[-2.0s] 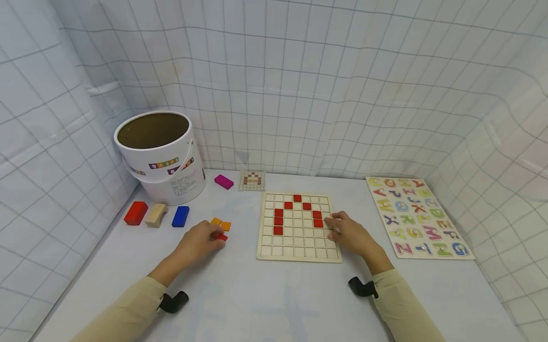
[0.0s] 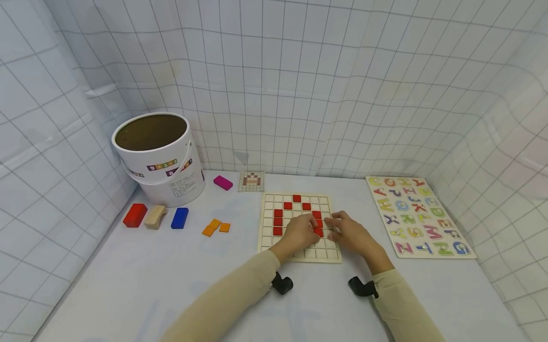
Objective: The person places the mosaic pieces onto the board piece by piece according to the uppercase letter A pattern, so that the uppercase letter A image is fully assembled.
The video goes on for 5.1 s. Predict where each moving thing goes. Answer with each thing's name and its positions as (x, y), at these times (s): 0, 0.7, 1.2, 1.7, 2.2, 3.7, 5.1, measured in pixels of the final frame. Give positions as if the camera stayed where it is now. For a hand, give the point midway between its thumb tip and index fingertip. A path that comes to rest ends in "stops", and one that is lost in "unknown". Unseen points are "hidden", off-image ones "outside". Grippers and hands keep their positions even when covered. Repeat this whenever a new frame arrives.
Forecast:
orange square mosaic tile: (225, 227) (225, 227) (226, 227) (226, 228) (234, 222) (308, 223) (308, 223)
orange square mosaic tile: (215, 223) (215, 223) (215, 223) (215, 223) (215, 223) (215, 223) (220, 213)
left hand: (307, 234) (304, 233) (256, 217) (219, 227) (228, 221) (272, 216) (217, 213)

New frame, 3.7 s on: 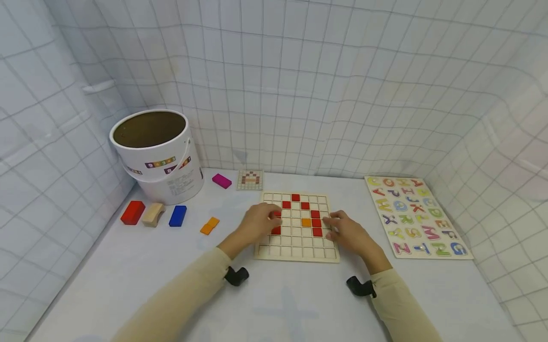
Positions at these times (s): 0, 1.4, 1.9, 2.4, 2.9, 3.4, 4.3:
orange square mosaic tile: (213, 221) (218, 212) (279, 215) (295, 220) stops
left hand: (271, 215) (216, 212) (272, 215) (287, 220) (285, 219) (204, 214) (203, 230)

